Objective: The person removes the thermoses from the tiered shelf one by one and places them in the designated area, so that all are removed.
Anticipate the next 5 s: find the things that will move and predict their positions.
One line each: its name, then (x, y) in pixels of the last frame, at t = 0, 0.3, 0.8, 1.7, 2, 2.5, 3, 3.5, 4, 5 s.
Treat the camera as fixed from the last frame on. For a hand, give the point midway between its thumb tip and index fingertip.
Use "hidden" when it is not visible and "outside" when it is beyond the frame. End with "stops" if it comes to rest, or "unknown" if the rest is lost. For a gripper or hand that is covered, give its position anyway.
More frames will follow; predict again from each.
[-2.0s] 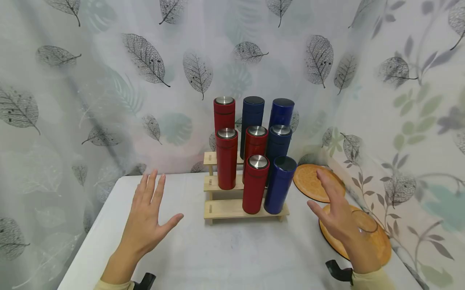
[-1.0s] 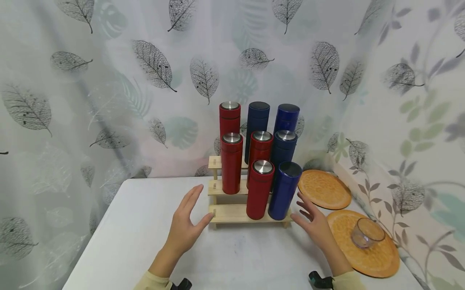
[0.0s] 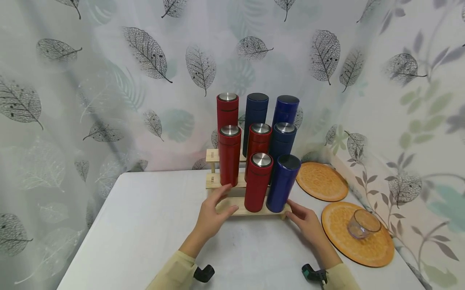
red thermos with silver cap: (257, 183) (257, 183) (257, 183) (257, 183) (257, 182) (258, 182) (257, 182) (257, 182) (258, 184) (234, 183)
left hand: (236, 196) (244, 196) (251, 194) (256, 189) (255, 190) (255, 190) (255, 190) (258, 188) (258, 189) (237, 190)

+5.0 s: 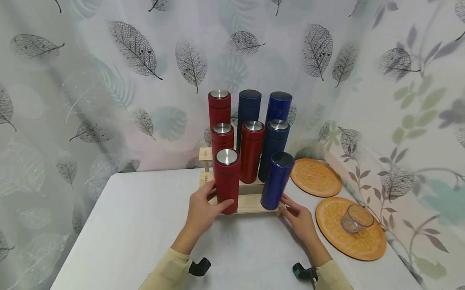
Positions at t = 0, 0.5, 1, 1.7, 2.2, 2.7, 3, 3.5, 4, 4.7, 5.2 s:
red thermos with silver cap: (227, 182) (204, 177) (183, 169) (180, 161) (182, 160) (182, 163) stops
left hand: (230, 189) (207, 186) (188, 178) (183, 167) (184, 165) (186, 168) (187, 171) (186, 172) (186, 171) (185, 173) (175, 174)

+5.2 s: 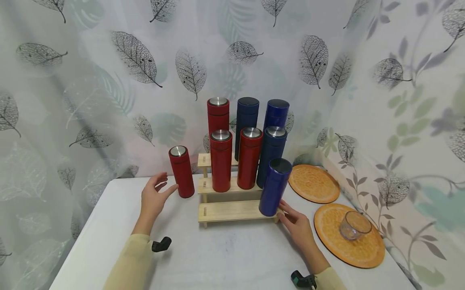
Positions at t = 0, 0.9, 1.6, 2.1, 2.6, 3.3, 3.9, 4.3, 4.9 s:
red thermos with silver cap: (222, 161) (222, 161) (222, 161) (222, 161) (221, 161) (221, 162) (220, 162) (218, 161) (206, 164)
left hand: (174, 179) (192, 178) (209, 171) (217, 167) (221, 166) (222, 165) (220, 166) (219, 166) (208, 169)

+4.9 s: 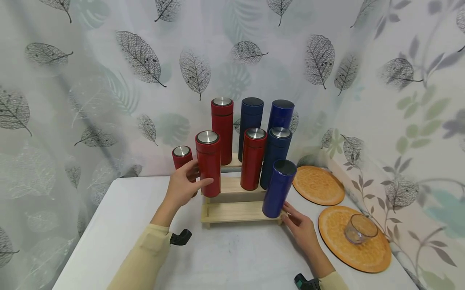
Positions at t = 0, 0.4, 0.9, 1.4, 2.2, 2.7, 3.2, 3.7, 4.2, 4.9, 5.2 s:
red thermos with silver cap: (209, 164) (198, 162) (181, 167) (166, 168) (148, 166) (152, 168) (156, 172) (160, 173) stops
left hand: (211, 170) (199, 169) (183, 172) (168, 174) (149, 170) (153, 172) (156, 175) (160, 176) unknown

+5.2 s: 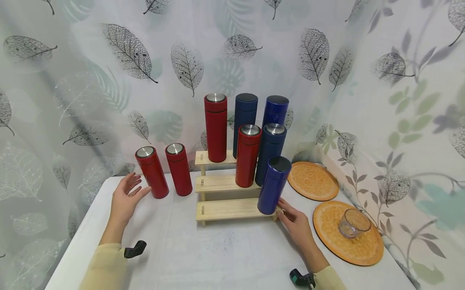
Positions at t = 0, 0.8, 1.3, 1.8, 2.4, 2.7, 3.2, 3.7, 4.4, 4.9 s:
left hand: (144, 179) (170, 187) (201, 194) (217, 195) (239, 192) (249, 191) (257, 191) (263, 189) (270, 189) (272, 188)

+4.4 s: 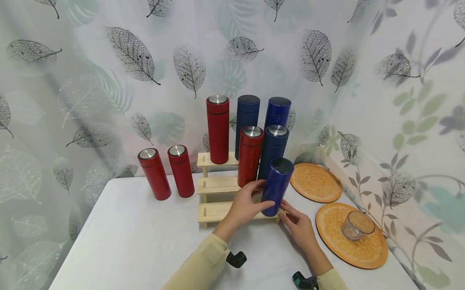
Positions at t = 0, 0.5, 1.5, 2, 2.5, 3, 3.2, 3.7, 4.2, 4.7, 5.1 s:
glossy blue thermos: (276, 188) (276, 187) (277, 189) (274, 192) (265, 195) (250, 199) (244, 199) (228, 194) (210, 191) (192, 188) (174, 188)
left hand: (272, 191) (274, 189) (274, 190) (271, 192) (264, 194) (248, 199) (241, 200) (226, 197) (207, 194) (188, 192) (172, 192)

